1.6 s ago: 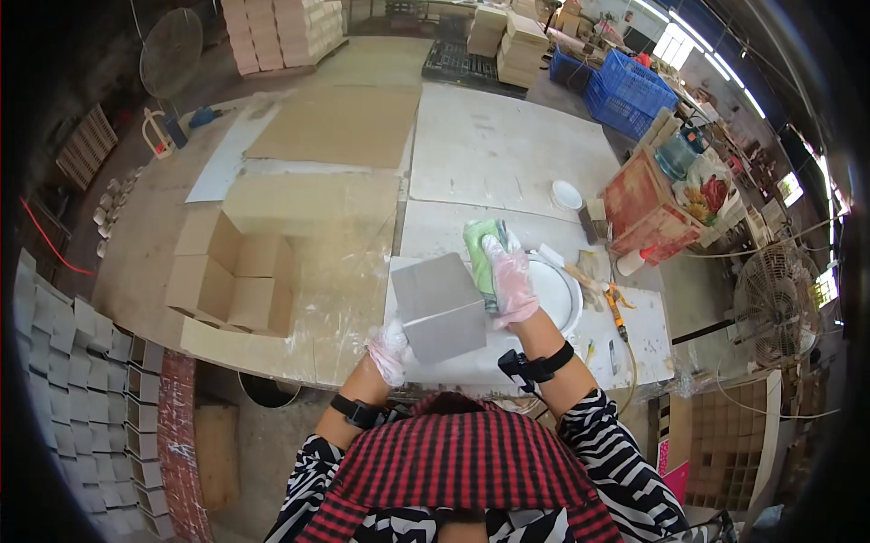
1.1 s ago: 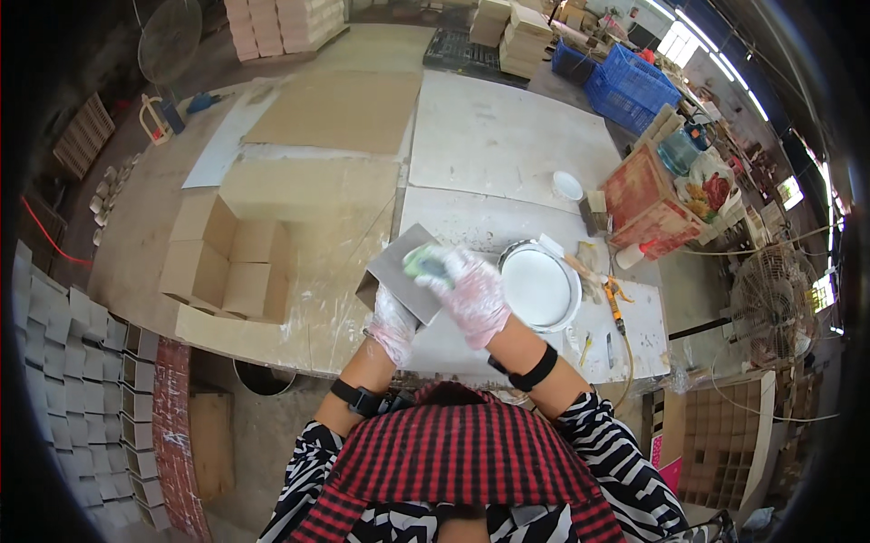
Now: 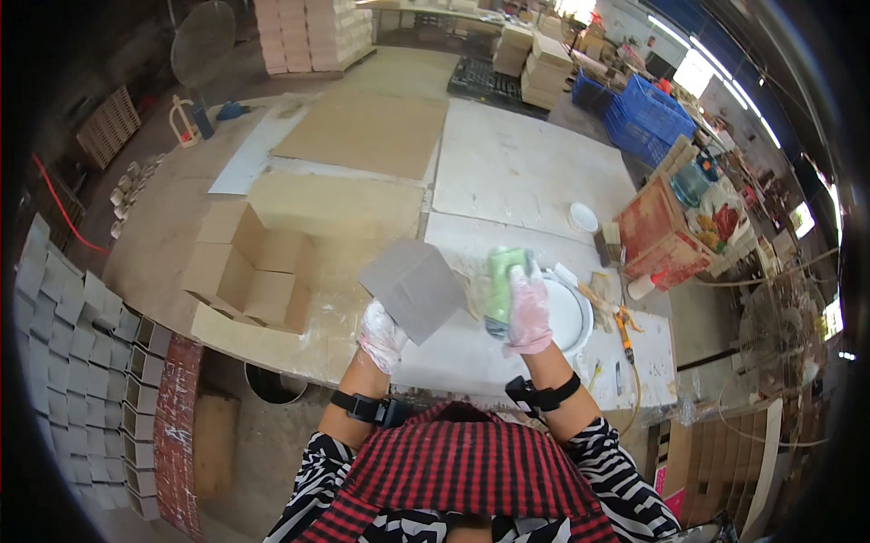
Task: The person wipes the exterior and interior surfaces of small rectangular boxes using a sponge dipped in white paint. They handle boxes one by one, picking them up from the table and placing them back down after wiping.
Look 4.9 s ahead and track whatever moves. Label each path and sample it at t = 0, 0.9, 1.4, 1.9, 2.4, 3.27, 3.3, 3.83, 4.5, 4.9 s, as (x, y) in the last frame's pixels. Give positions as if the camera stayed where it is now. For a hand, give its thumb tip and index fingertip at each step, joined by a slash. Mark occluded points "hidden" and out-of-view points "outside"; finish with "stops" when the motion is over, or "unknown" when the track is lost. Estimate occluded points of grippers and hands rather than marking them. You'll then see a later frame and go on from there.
white-painted box: (412, 289) (392, 292) (405, 297) (410, 301) (398, 293) (391, 282) (395, 280) (410, 295) (434, 307) (437, 308)
green sponge: (504, 286) (477, 277) (358, 386) (466, 261) (451, 271) (479, 287) (484, 285) (462, 276) (403, 335) (394, 341)
left hand: (389, 282)/(407, 270) (375, 276)/(389, 262) (384, 311)/(398, 294) (378, 282)/(395, 270) (375, 282)/(393, 268) (384, 285)/(396, 270) (390, 287)/(397, 271) (377, 281)/(405, 271) (409, 298)/(433, 291) (418, 292)/(438, 291)
right hand: (507, 272)/(501, 263) (474, 265)/(479, 244) (369, 384)/(353, 367) (466, 243)/(460, 231) (444, 283)/(443, 263) (490, 264)/(475, 255) (491, 261)/(478, 252) (458, 271)/(461, 247) (415, 342)/(403, 318) (402, 342)/(391, 325)

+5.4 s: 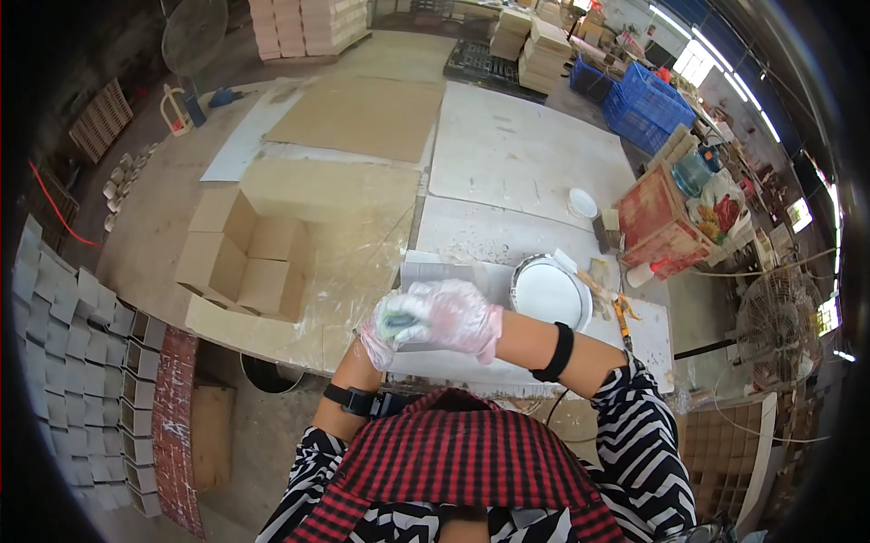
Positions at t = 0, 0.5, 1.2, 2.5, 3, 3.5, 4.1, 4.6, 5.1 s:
white-painted box: (435, 300) (418, 310) (348, 336) (169, 454) (145, 389) (161, 339) (154, 337) stops
green sponge: (397, 323) (396, 324) (424, 273) (293, 381) (246, 393) (260, 409) (259, 401) (333, 407) (434, 406)
left hand: (417, 283)/(437, 279) (392, 298)/(414, 294) (344, 334)/(361, 307) (182, 455)/(184, 434) (158, 380)/(167, 375) (170, 322)/(182, 324) (158, 341)/(162, 337) (184, 316)/(189, 304) (124, 270)/(138, 256)
right hand: (404, 325)/(398, 302) (409, 321)/(391, 297) (421, 256)/(428, 240) (282, 365)/(281, 354) (243, 391)/(240, 380) (259, 393)/(263, 390) (259, 388)/(263, 382) (334, 392)/(336, 382) (444, 389)/(442, 380)

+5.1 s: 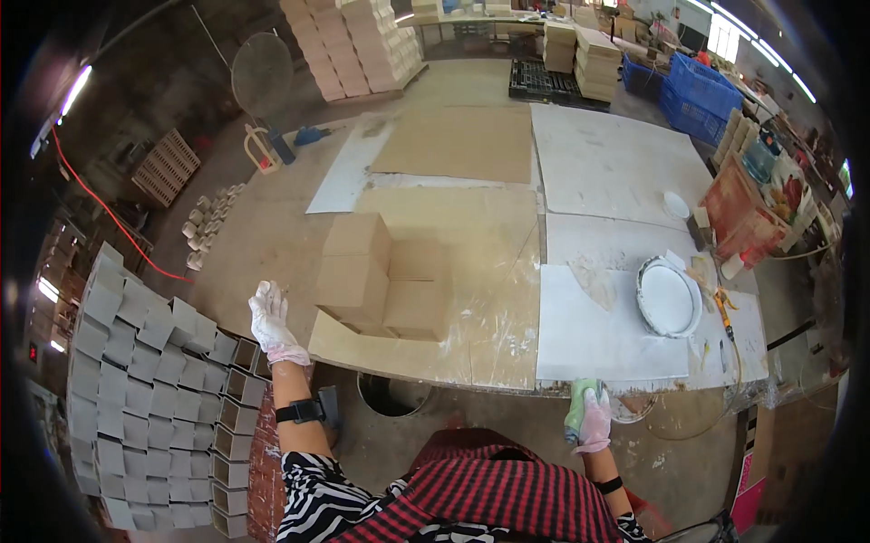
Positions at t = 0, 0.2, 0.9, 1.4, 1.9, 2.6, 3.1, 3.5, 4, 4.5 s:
green sponge: (580, 407) (577, 389) (557, 366) (572, 351) (637, 335) (597, 304) (599, 319) (594, 323) (588, 315) (586, 313)
brown box: (357, 236) (357, 236) (361, 249) (388, 199) (571, 311) (581, 330) (587, 330) (582, 329) hidden hidden
left hand: (251, 293)/(264, 280) (272, 233)/(287, 227) (392, 200)/(378, 235) (372, 143)/(393, 155) (539, 273)/(551, 278) (560, 311)/(563, 310) (571, 310)/(572, 307) (560, 314)/(567, 312) unknown
right hand: (590, 389)/(586, 382) (583, 374)/(581, 366) (565, 350)/(564, 348) (582, 333)/(579, 329) (642, 320)/(642, 313) (593, 309)/(601, 306) (600, 322)/(608, 322) (584, 339)/(587, 330) (589, 329)/(593, 325) (588, 329)/(590, 323)

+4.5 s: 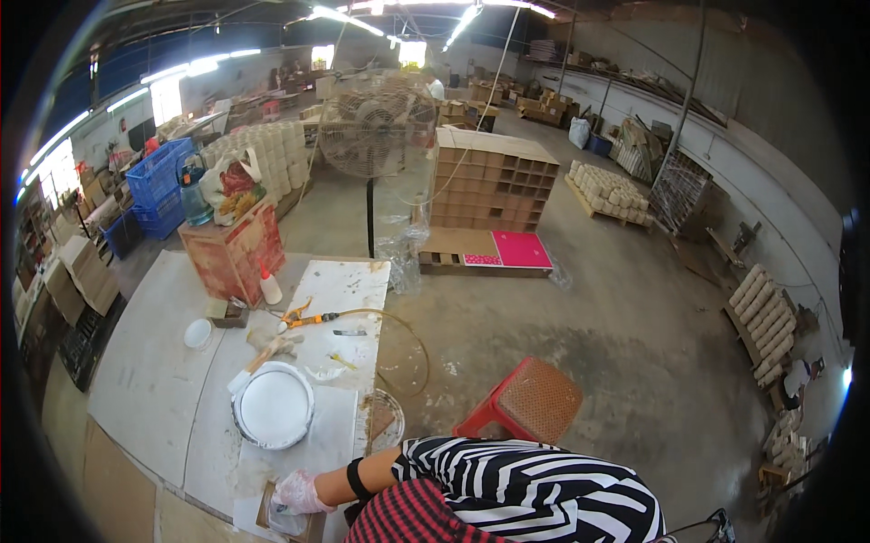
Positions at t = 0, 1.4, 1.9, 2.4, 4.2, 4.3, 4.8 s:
green sponge: (280, 505) (281, 504) (290, 505) (305, 527) (261, 496) (254, 485) (262, 478)
right hand: (296, 506)/(290, 501) (291, 508)/(289, 499) (290, 511)/(288, 498) (310, 530)/(303, 523) (266, 503)/(259, 497) (258, 498)/(251, 490) (267, 484)/(263, 473)

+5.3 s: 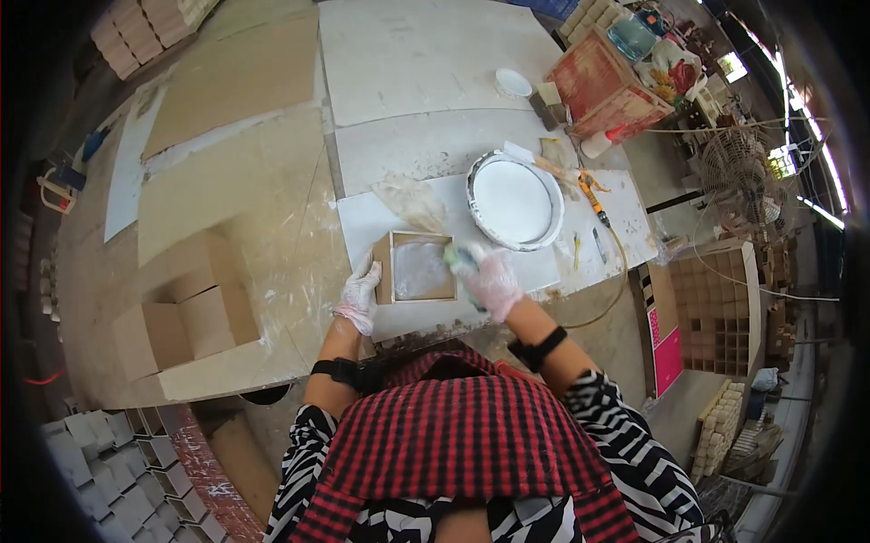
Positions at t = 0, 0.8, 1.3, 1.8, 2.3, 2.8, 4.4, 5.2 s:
green sponge: (462, 263) (458, 308) (431, 292) (447, 304) (423, 292) hidden (415, 314) (448, 316)
brown box: (415, 267) (419, 270) (421, 271) (431, 276) (409, 261) (404, 253) (421, 285) (432, 285)
left hand: (377, 264)/(379, 248) (383, 264)/(381, 248) (388, 253)/(385, 247) (386, 265)/(385, 261) (398, 224)/(409, 237) (431, 231)/(432, 250) (376, 259)/(391, 265) (380, 258)/(389, 275)
right hand: (455, 272)/(456, 256) (455, 323)/(450, 309) (430, 299)/(438, 285) (446, 307)/(449, 295) (425, 304)/(431, 292) (424, 302)/(424, 289) (423, 321)/(421, 305) (457, 327)/(450, 312)

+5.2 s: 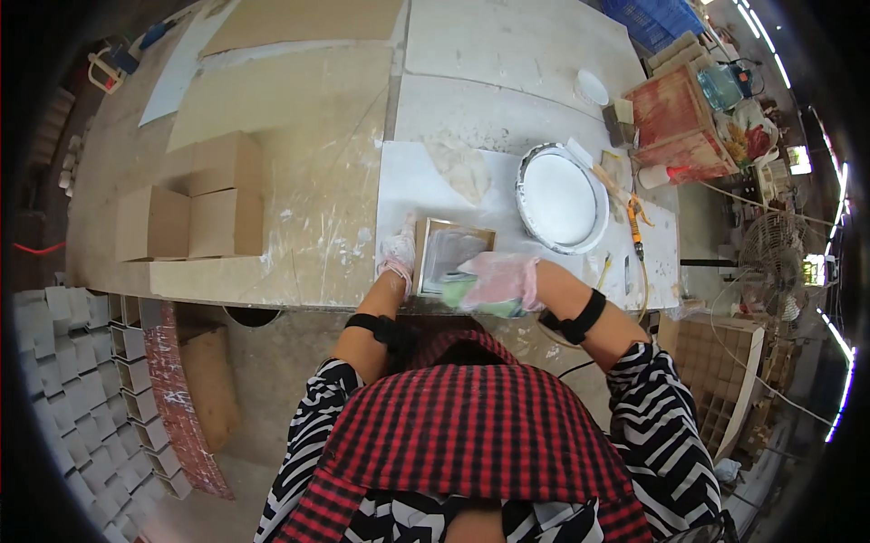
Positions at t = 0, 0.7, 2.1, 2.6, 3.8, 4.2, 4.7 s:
green sponge: (461, 291) (458, 246) (486, 244) (485, 264) (448, 252) (454, 237) (442, 272)
right hand: (467, 303)/(465, 287) (476, 253)/(460, 237) (500, 245)/(499, 236) (486, 274)/(504, 261) (458, 272)/(444, 250) (456, 264)/(446, 249) (453, 274)/(443, 259)

